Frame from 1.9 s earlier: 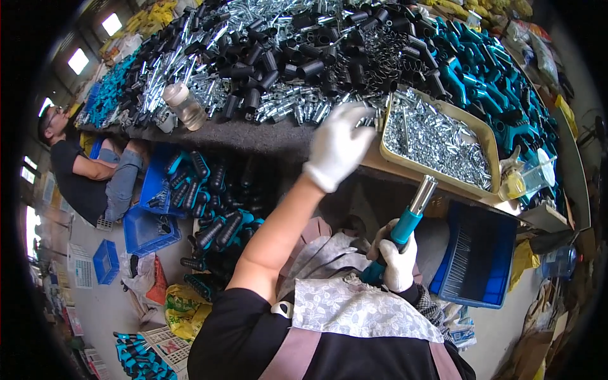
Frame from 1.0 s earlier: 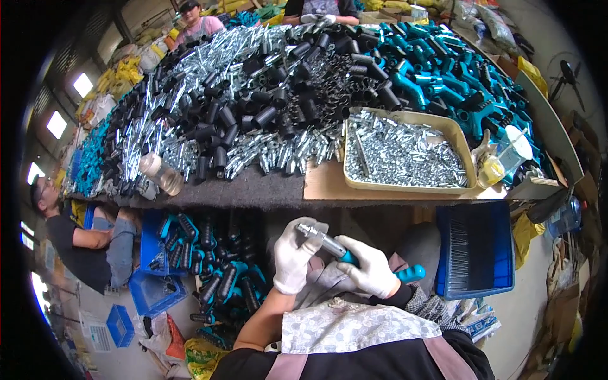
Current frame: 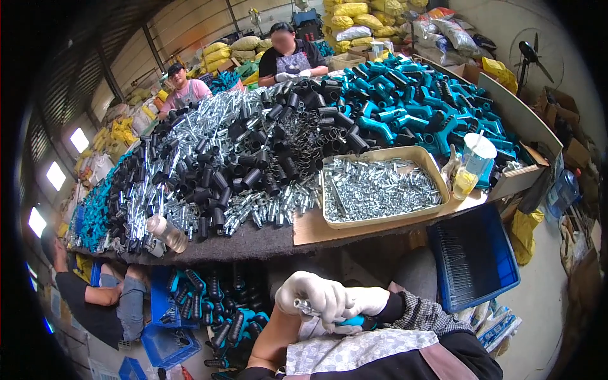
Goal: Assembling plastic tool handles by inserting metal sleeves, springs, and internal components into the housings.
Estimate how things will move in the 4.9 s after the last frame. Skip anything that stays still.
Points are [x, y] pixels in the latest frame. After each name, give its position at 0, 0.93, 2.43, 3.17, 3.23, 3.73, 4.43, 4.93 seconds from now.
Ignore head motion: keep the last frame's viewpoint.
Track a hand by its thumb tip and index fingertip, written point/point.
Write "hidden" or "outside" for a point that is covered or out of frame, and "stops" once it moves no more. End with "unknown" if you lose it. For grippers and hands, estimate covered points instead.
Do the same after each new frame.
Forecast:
teal and black tool handle with metal sleeve: [351, 320] [393, 286] [389, 296] [384, 299] [387, 301] [385, 296] [366, 304] [339, 294]
short silver metal fitting: [303, 305] [312, 289] [316, 290] [313, 292] [313, 292] [311, 294] [323, 280] hidden
left hand: [303, 300]/[318, 292] [321, 291]/[320, 287] [329, 299]/[329, 286] [321, 307]/[326, 299] [323, 309]/[327, 300] [322, 302]/[321, 285] [329, 300]/[323, 269] [346, 310]/[342, 287]
right hand: [348, 311]/[329, 322] [342, 301]/[345, 291] [346, 309]/[344, 297] [342, 313]/[341, 305] [343, 315]/[341, 305] [338, 310]/[338, 294] [350, 299]/[342, 304] [381, 254]/[376, 254]

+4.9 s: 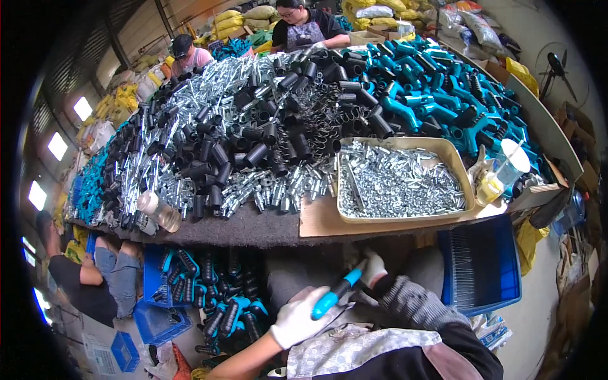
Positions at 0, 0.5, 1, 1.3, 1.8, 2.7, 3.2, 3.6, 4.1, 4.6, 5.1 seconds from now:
teal and black tool handle with metal sleeve: [342, 288] [344, 298] [357, 284] [356, 289] [306, 295] [169, 287] [258, 288] [205, 273] [207, 274] [198, 253] [202, 249]
left hand: [351, 313]/[350, 287] [342, 303]/[336, 288] [359, 291]/[349, 280] [355, 291]/[351, 286] [358, 290]/[355, 283] [164, 305]/[151, 287] [258, 300]/[249, 287] [196, 276]/[192, 273] [195, 271]/[192, 269] [192, 260]/[186, 256] [203, 259]/[194, 254]
right hand: [390, 247]/[384, 247] [351, 282]/[351, 279] [348, 275]/[344, 273] [347, 265]/[344, 260] [350, 263]/[347, 258] [379, 263]/[373, 263] [375, 272]/[370, 268] stops

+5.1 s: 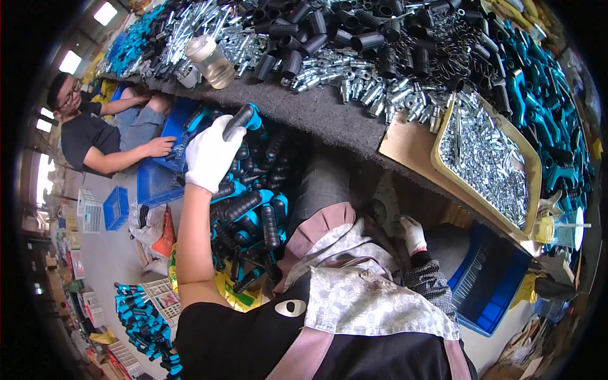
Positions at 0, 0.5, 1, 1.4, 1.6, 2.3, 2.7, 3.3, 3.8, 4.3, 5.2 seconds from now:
teal and black tool handle with metal sleeve: [245, 119] [225, 132] [247, 129] [235, 131] [243, 120] [230, 129] hidden hidden hidden hidden hidden
left hand: [242, 131]/[232, 123] [221, 149]/[207, 132] [249, 142]/[234, 127] [243, 137]/[229, 139] [251, 126]/[237, 130] [235, 132]/[222, 140] [272, 134]/[264, 124] [366, 105]/[363, 92] outside outside [417, 29]/[418, 32]
right hand: [402, 218]/[397, 216] [399, 217]/[396, 215] [398, 218]/[394, 216] [397, 212]/[393, 211] [400, 214]/[395, 213] [400, 215]/[396, 213] [408, 213]/[400, 206] [404, 165]/[402, 152] [364, 134]/[363, 126] [363, 137]/[362, 129] [400, 124]/[381, 114]

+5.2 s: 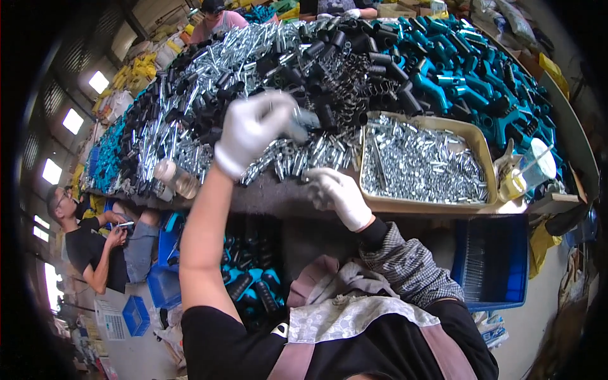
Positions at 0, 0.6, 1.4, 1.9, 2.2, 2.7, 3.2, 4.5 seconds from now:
long silver metal sleeve: [299, 119] [325, 239] [337, 222] [285, 126] [292, 119] [290, 154] [282, 203] [267, 193]
dark coil spring: hidden hidden hidden hidden hidden hidden [309, 206] [329, 239]
left hand: [282, 108]/[287, 107] [295, 231]/[305, 230] [342, 226]/[346, 215] [289, 131]/[282, 128] [293, 124]/[286, 121] [307, 160]/[303, 157] [298, 206]/[297, 205] [276, 201]/[267, 189]
right hand: [316, 182]/[301, 181] [354, 248]/[347, 237] [354, 238]/[334, 243] [339, 247]/[326, 252] [337, 244]/[323, 247] [348, 205]/[330, 194] [340, 202]/[327, 195] [328, 258]/[328, 258]

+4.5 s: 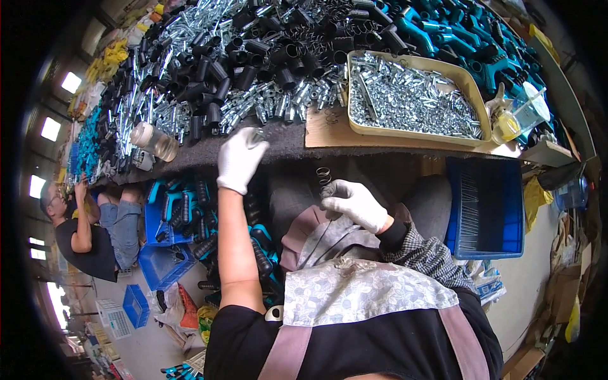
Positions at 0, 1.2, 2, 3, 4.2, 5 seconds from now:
long silver metal sleeve: [257, 138] [318, 186] [379, 222] [372, 218] [358, 200] [340, 198]
dark coil spring: [325, 180] [350, 203] hidden [391, 207] [377, 184] [358, 178]
thin metal rod: hidden hidden hidden hidden [416, 201] [355, 213]
left hand: [267, 144]/[256, 134] [304, 172]/[296, 156] [372, 232]/[383, 213] [365, 222]/[367, 209] [358, 216]/[357, 197] [339, 215]/[337, 200]
right hand: [324, 200]/[324, 201] [349, 205]/[339, 202] [394, 207]/[388, 232] [452, 232]/[451, 233] [431, 197]/[430, 190] [365, 221]/[364, 210]

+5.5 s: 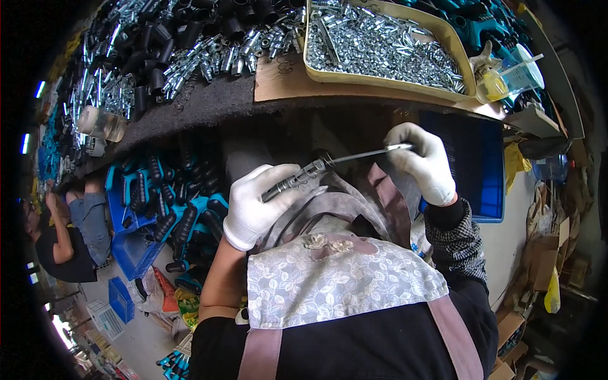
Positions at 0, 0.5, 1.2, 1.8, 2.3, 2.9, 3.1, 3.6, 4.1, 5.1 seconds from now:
long silver metal sleeve: [295, 180] [306, 189] [308, 173] [305, 175] [300, 170] [299, 168] [299, 170] [300, 166] [293, 166] [298, 157]
dark coil spring: [326, 161] [341, 174] [337, 152] [334, 161] [331, 149] [328, 152] [332, 157] [329, 151] [322, 150] [332, 140]
thin metal rod: [371, 153] [347, 172] hidden hidden hidden hidden hidden hidden hidden hidden
left hand: [295, 195]/[293, 171] [304, 202]/[306, 180] [308, 185]/[304, 164] [301, 186]/[301, 166] [303, 181]/[300, 160] [300, 176]/[299, 158] [300, 182]/[300, 161] [299, 175]/[299, 158] [293, 178]/[291, 160] [299, 173]/[294, 155]
right hand: [391, 152]/[388, 144] [338, 187]/[341, 166] [345, 174]/[336, 157] [345, 187]/[334, 162] [348, 157]/[334, 149] [334, 170]/[326, 150] [333, 182]/[326, 155] [335, 176]/[329, 152] [397, 63]/[391, 47] outside

